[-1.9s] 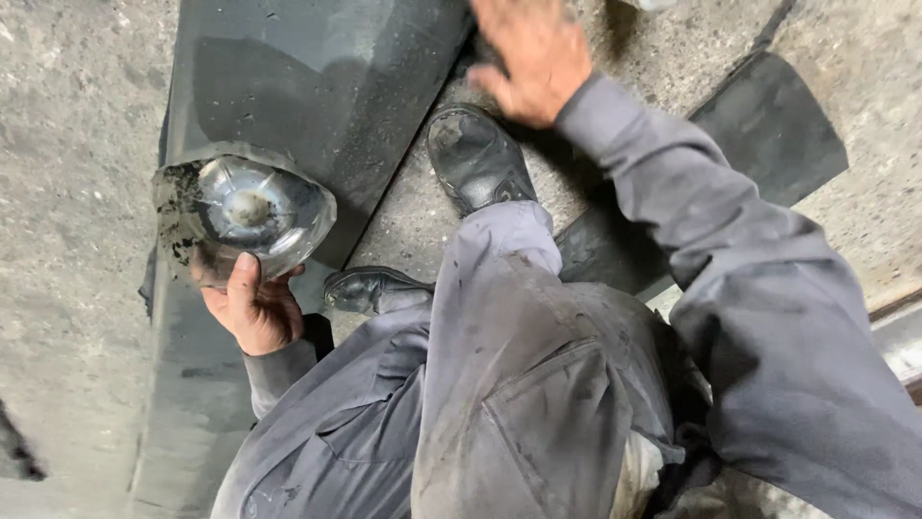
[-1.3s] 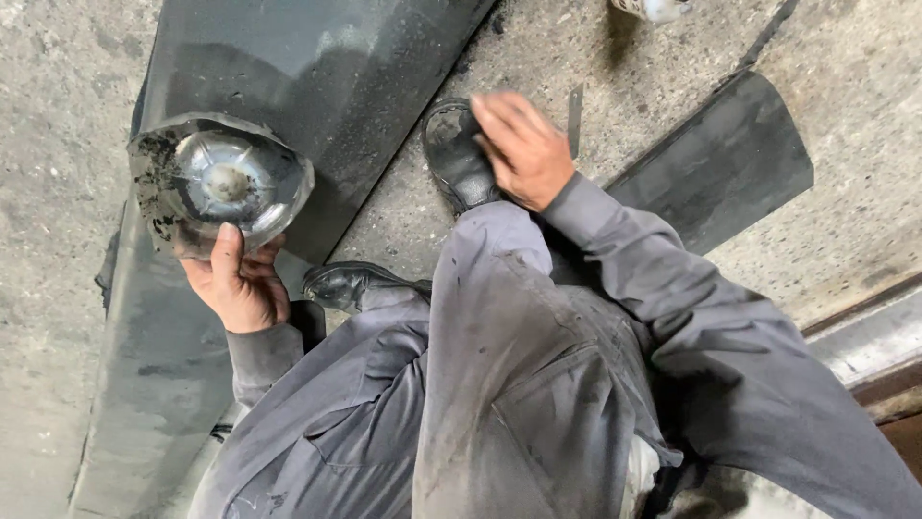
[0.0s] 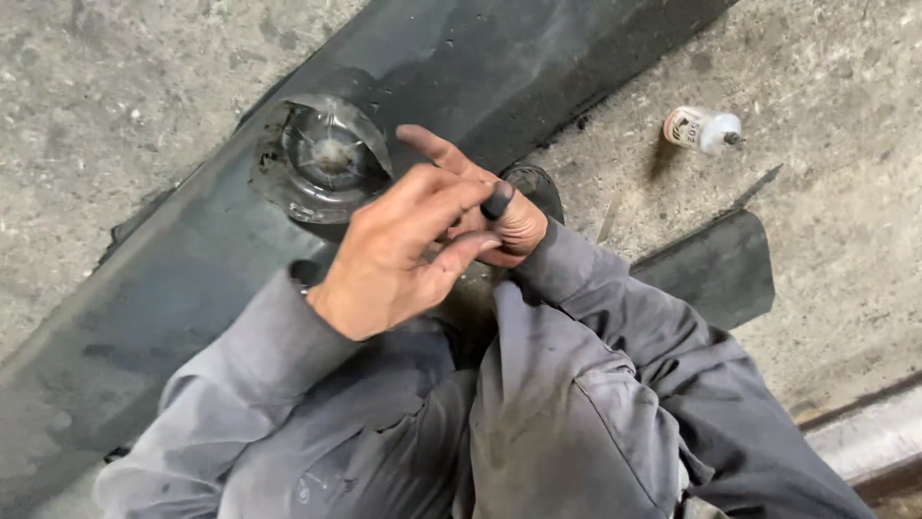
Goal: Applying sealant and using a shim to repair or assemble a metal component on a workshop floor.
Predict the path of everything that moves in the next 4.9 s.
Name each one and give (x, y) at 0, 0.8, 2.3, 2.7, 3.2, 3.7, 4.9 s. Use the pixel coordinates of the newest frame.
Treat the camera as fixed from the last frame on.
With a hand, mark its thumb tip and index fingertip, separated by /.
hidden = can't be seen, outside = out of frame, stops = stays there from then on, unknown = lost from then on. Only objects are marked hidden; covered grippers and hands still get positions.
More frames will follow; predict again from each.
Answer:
left hand: (479, 241)/(482, 188) (476, 235)/(475, 217) (460, 219)/(475, 201) (448, 215)/(465, 201) (440, 218)/(456, 212) (443, 240)/(453, 235) (424, 240)/(434, 241)
right hand: (510, 183)/(408, 133) (459, 223)/(407, 154) (478, 228)/(512, 108) (462, 227)/(531, 110) (458, 234)/(509, 132) (469, 249)/(512, 161) (450, 243)/(456, 190)

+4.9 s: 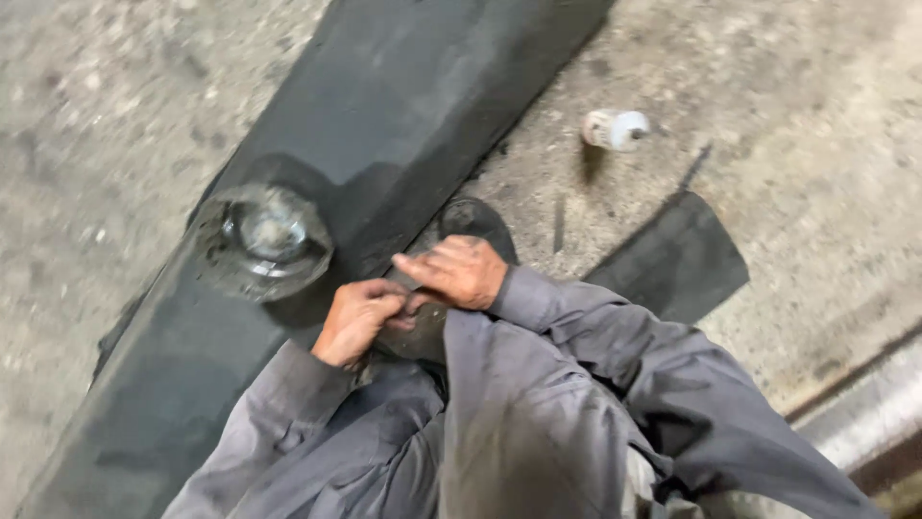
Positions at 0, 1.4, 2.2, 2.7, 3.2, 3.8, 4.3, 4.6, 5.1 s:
small white 502 glue bottle: (614, 130) (614, 130) (614, 130) (614, 130) (614, 130) (614, 130) (614, 130) (635, 133) (555, 161)
left hand: (399, 299)/(410, 298) (398, 294)/(408, 287) (425, 315)/(401, 299) (424, 312)/(392, 307) (422, 306)/(404, 292) (432, 304)/(418, 290) (423, 297)/(411, 283) stops
right hand: (414, 297)/(399, 252) (421, 302)/(400, 261) (419, 294)/(394, 228) (407, 299)/(397, 225) (429, 282)/(373, 231) (421, 297)/(385, 246) (600, 188)/(668, 156) (604, 153)/(694, 124) (547, 178)/(571, 132)

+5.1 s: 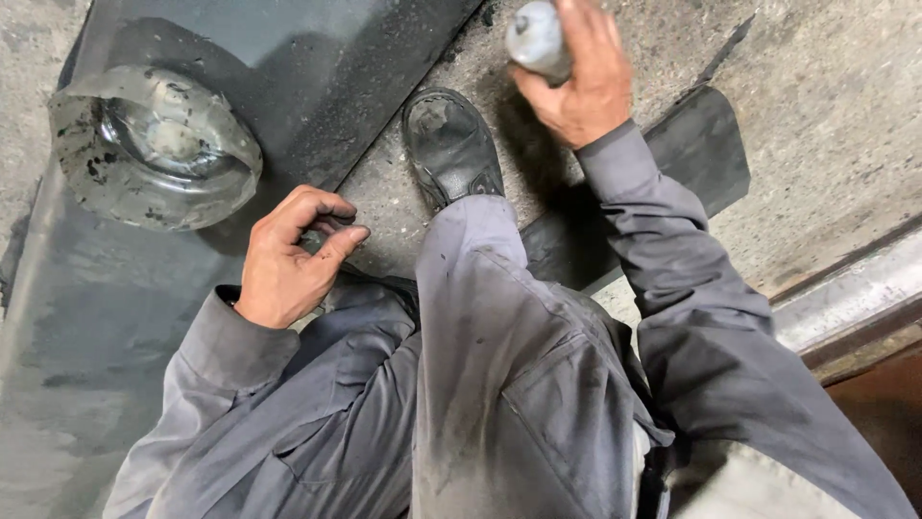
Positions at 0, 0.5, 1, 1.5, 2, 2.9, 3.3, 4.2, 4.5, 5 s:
small white 502 glue bottle: (539, 39) (511, 58) (509, 58) (505, 62) (500, 64) (506, 65) (508, 65) (506, 67) (507, 68) (513, 62)
left hand: (362, 233)/(349, 211) (354, 236)/(341, 217) (378, 277)/(375, 266) (386, 303)/(368, 264) (387, 301)/(374, 254) (386, 297)/(373, 247) stops
right hand: (525, 63)/outside (501, 92)/(515, 3) (498, 91)/outside (497, 94)/(510, 6) (495, 95)/(505, 12) (496, 96)/(515, 16) (495, 97)/(516, 16) (498, 96)/(520, 20) (497, 97)/(516, 21) (504, 91)/(525, 16)

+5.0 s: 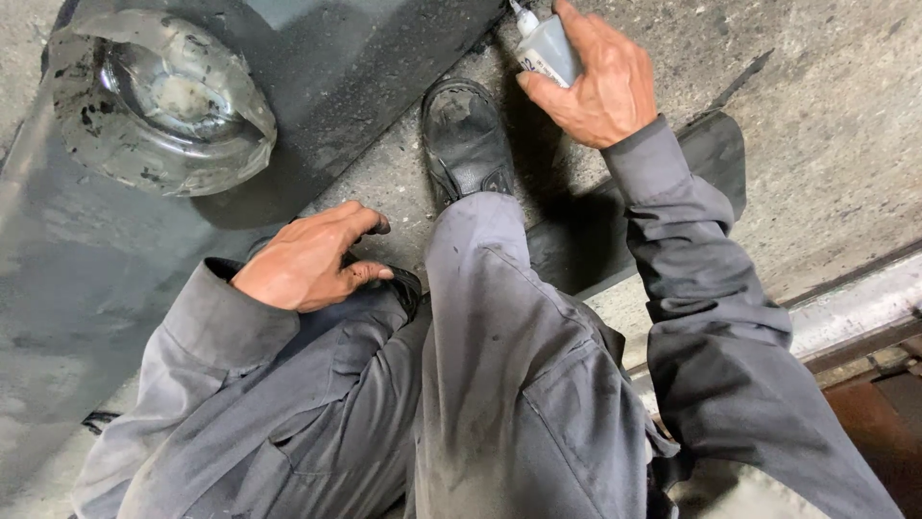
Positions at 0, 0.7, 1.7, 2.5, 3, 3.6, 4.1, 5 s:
small white 502 glue bottle: (547, 49) (552, 49) (552, 46) (561, 38) (560, 43) (562, 40) (561, 41) (573, 34)
right hand: (533, 78)/(566, 2) (533, 79)/(568, 1) (539, 76)/(569, 2) (549, 68)/(568, 2) (546, 74)/outside (550, 70)/outside (548, 71)/(571, 3) (562, 60)/(585, 15)

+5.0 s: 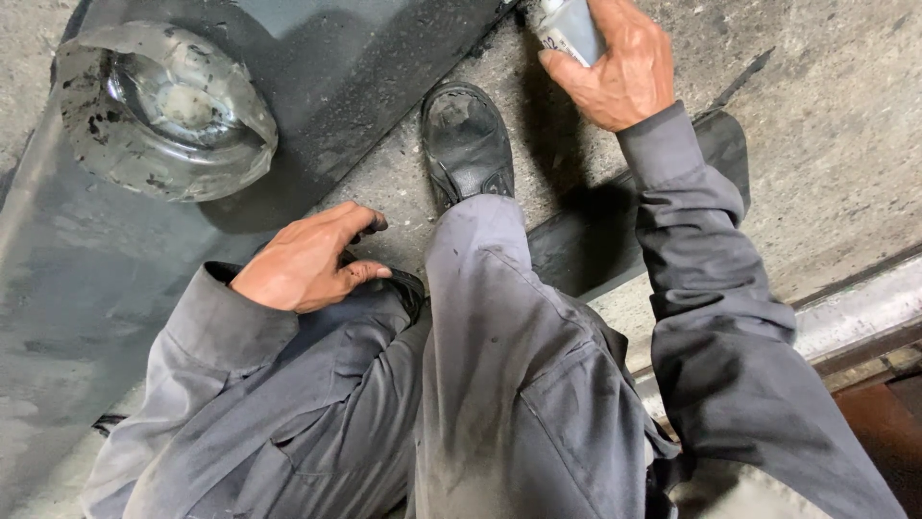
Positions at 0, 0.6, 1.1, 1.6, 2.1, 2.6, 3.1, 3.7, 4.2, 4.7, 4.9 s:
small white 502 glue bottle: (568, 27) (574, 23) (567, 24) (566, 28) (560, 30) (560, 28) (557, 26) (557, 29) (548, 44) (519, 78) (515, 79)
right hand: (557, 55)/(579, 8) (563, 49)/outside (554, 52)/outside (552, 55)/outside (546, 58)/outside (548, 56)/outside (541, 54)/outside (543, 57)/outside (535, 71)/outside (508, 106)/(524, 26) (505, 109)/(516, 30)

